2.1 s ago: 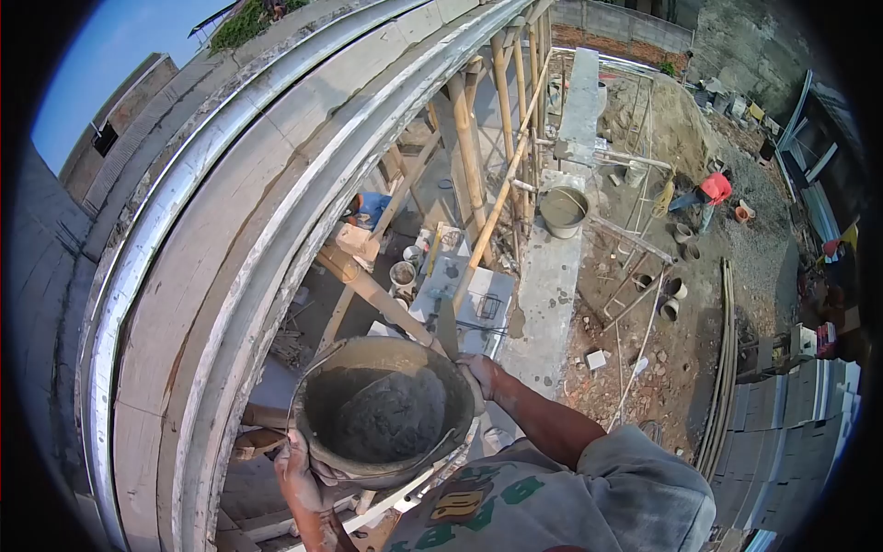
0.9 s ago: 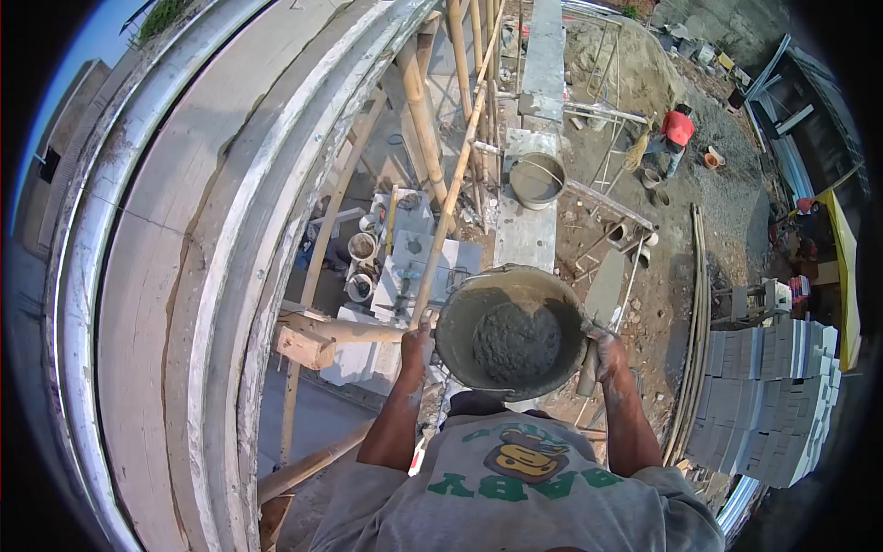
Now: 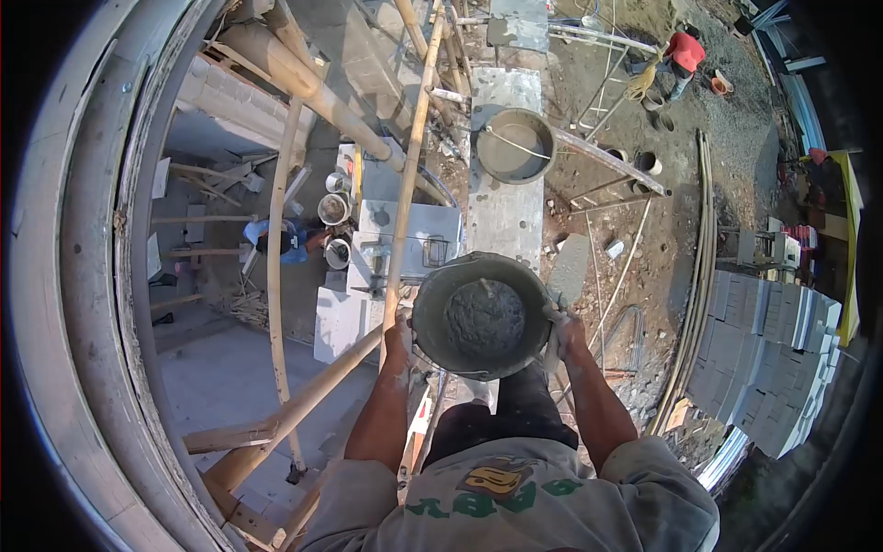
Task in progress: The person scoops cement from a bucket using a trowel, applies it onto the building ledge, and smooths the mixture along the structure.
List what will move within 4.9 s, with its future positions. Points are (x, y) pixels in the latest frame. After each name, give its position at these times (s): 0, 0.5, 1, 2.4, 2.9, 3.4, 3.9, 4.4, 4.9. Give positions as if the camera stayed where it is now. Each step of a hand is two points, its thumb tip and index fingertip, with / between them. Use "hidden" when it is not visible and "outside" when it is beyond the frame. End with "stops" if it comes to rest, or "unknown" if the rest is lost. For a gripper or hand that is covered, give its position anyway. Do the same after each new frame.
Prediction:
cement-coated mortar bucket: (483, 317) (510, 236) stops
wooden-handled masonry trowel: (567, 283) (572, 224) (572, 220) hidden (322, 231) (176, 539) outside outside outside
left hand: (397, 310)/(412, 326) (461, 238)/(464, 252) (441, 260)/(433, 264) outside outside outside unknown
right hand: (546, 309)/(548, 303) (554, 236)/(553, 237) (550, 243)/(565, 242) (385, 366)/(386, 350) (352, 272)/(355, 260) (223, 550)/(204, 518) outside/(231, 549) outside outside

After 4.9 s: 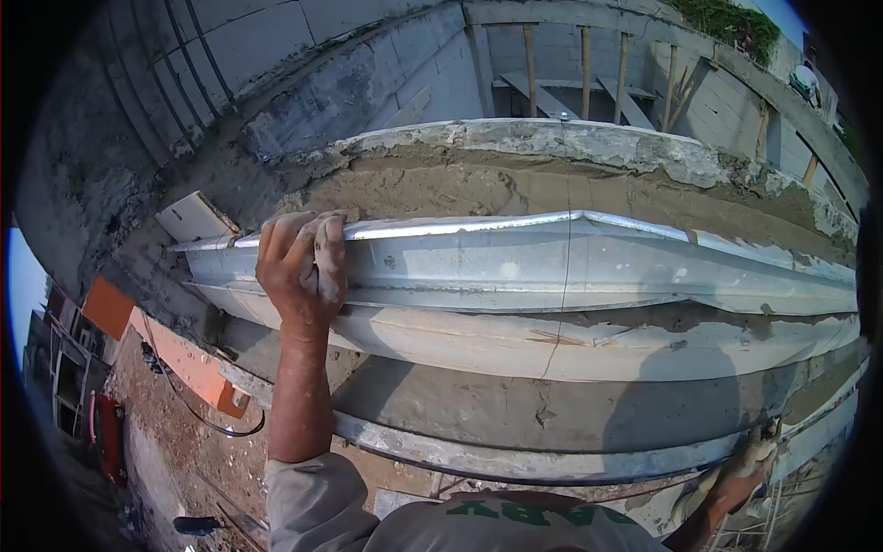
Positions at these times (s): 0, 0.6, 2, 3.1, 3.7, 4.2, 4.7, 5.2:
wooden-handled masonry trowel: (775, 428) (860, 239) (704, 202) (791, 218) (382, 146) (326, 189) (359, 118) (465, 171)
left hand: (329, 223)/(330, 219) (331, 219)/(318, 226) (424, 211)/(408, 221) (236, 263)/(248, 244) (263, 346)/(259, 335) (277, 358)/(279, 354) (285, 358)/(288, 354) (285, 355)/(292, 356)
right hand: (758, 437)/(773, 429) (838, 333)/(853, 308) (783, 187)/(783, 176) (845, 205)/(848, 200) (500, 63)/(482, 61) (401, 113)/(399, 114) (460, 55)/(454, 54) (586, 103)/(576, 101)

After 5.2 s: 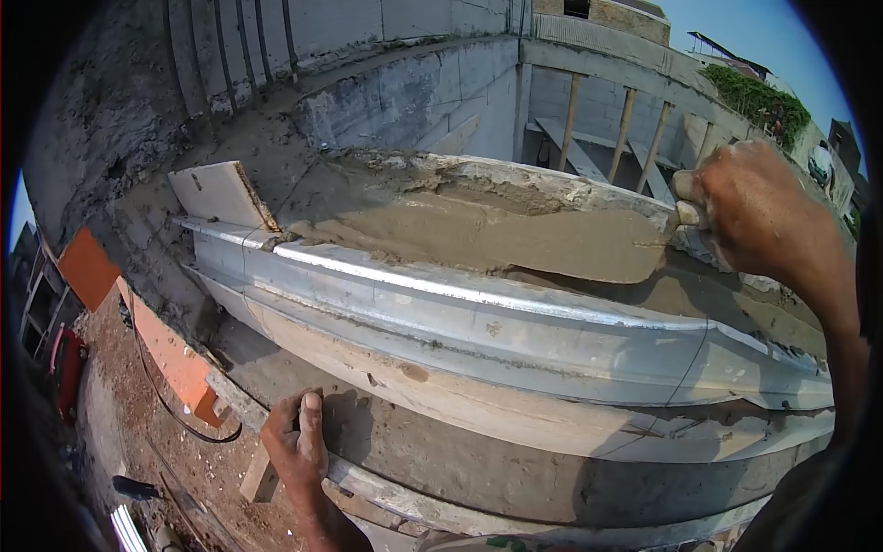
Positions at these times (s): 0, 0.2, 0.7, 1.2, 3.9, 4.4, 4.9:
wooden-handled masonry trowel: (590, 241) (667, 239) (632, 243) (768, 290) hidden hidden hidden
right hand: (731, 215)/(722, 210) (776, 187)/(765, 183) (726, 204)/(715, 198) (814, 307)/(817, 293) unknown

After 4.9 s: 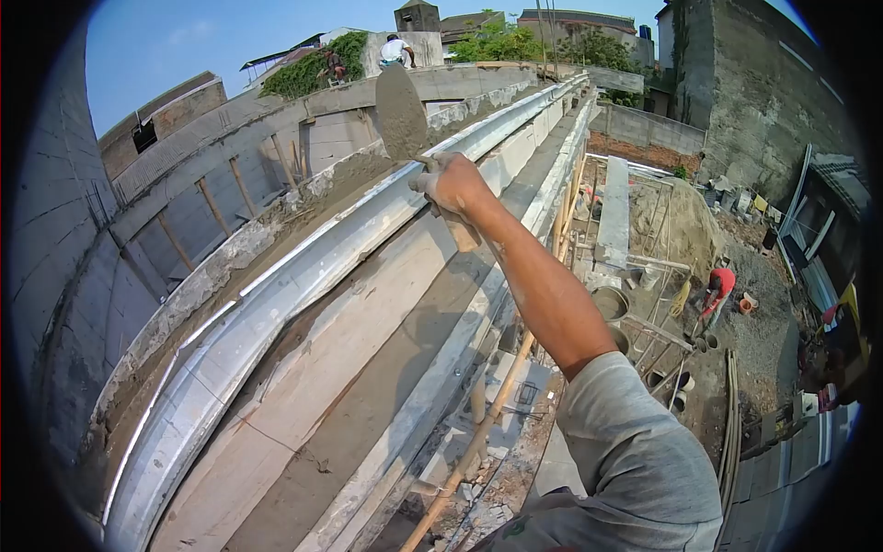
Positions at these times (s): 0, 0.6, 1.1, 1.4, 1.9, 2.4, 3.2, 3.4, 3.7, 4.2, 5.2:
cement-coated mortar bucket: (615, 341) (615, 341) (615, 341) (615, 341) (615, 341) (615, 341) (601, 338) (592, 332) (581, 304) (591, 282) (589, 276)
wooden-handled masonry trowel: (404, 124) (621, 420) (653, 439) (650, 433) (669, 372) (655, 347) (638, 337) (622, 322) (581, 296) (594, 309) (583, 265)
left hand: outside outside (444, 474)/(423, 467) (572, 402)/(563, 406) (582, 353)/(578, 365) (592, 349)/(589, 362) (594, 335)/(594, 347) (584, 327)/(584, 340) (575, 301)/(575, 314) (573, 277)/(569, 280) (592, 291)/(586, 295)
right hand: (419, 187)/(433, 184) (619, 446)/(623, 447) (650, 463)/(653, 464) (647, 450)/(653, 453) (673, 389)/(678, 390) (660, 358)/(667, 360) (652, 343)/(653, 341) (642, 321)/(642, 321) (604, 294)/(601, 293) (606, 296)/(604, 298) (588, 234)/(584, 238)

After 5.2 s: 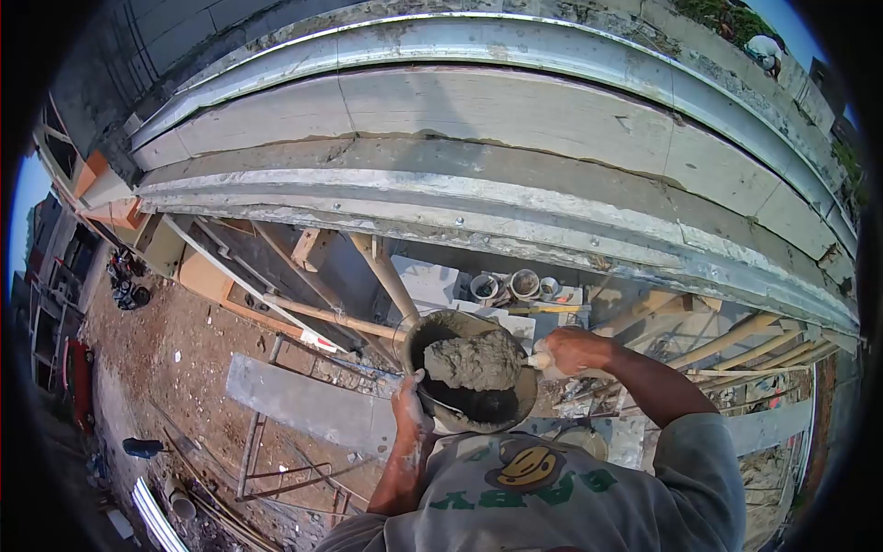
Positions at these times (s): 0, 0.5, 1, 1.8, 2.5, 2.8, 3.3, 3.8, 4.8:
cement-coated mortar bucket: (469, 375) (444, 381) (438, 382) (392, 359) (410, 369) (410, 372) (431, 394) (435, 410) (454, 382)
wooden-handled masonry trowel: (483, 360) (479, 296) outside outside outside (447, 78) (429, 352) (469, 416) (467, 362)
left hand: (419, 372)/(423, 367) (401, 391)/(406, 389) (392, 391)/(396, 391) (362, 351)/(369, 353) (368, 384)/(375, 384) (380, 393)/(385, 392) (411, 418)/(416, 417) (422, 429)/(426, 435) (406, 398)/(407, 398)
right hand: (561, 366)/(557, 360) (584, 295)/(582, 279) outside outside outside (530, 72)/(510, 46) (452, 353)/(446, 346) (499, 401)/(497, 398) (543, 355)/(531, 342)

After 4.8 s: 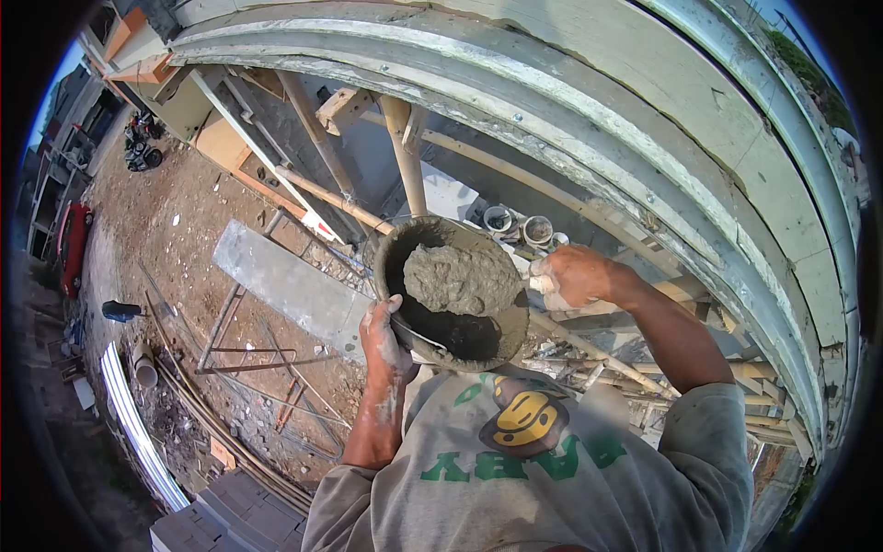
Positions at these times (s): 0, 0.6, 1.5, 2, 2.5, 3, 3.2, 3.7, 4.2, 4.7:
cement-coated mortar bucket: (451, 297) (507, 283) (463, 295) (461, 294) (451, 299) (452, 302) (450, 303) (453, 303) (451, 304) (447, 307)
wooden-handled masonry trowel: (472, 280) (688, 97) (736, 4) (749, 24) (496, 249) (439, 293) (446, 331) (453, 321) (466, 302) (455, 337)
left hand: (394, 299)/(395, 300) (447, 271)/(447, 272) (411, 294)/(413, 291) (422, 303)/(420, 299) (418, 307)/(417, 303) (429, 328)/(427, 326) (419, 331)/(416, 326) (430, 336)/(427, 341) (441, 337)/(437, 340) (434, 351)/(433, 355)
right hand: (555, 300)/(546, 282) (790, 198)/(783, 177) (793, 52)/(788, 47) (780, 49)/(778, 38) (582, 273)/(574, 252) (462, 312)/(462, 306) (481, 336)/(478, 327) (483, 323)/(479, 315) (493, 298)/(493, 295) (494, 347)/(486, 342)

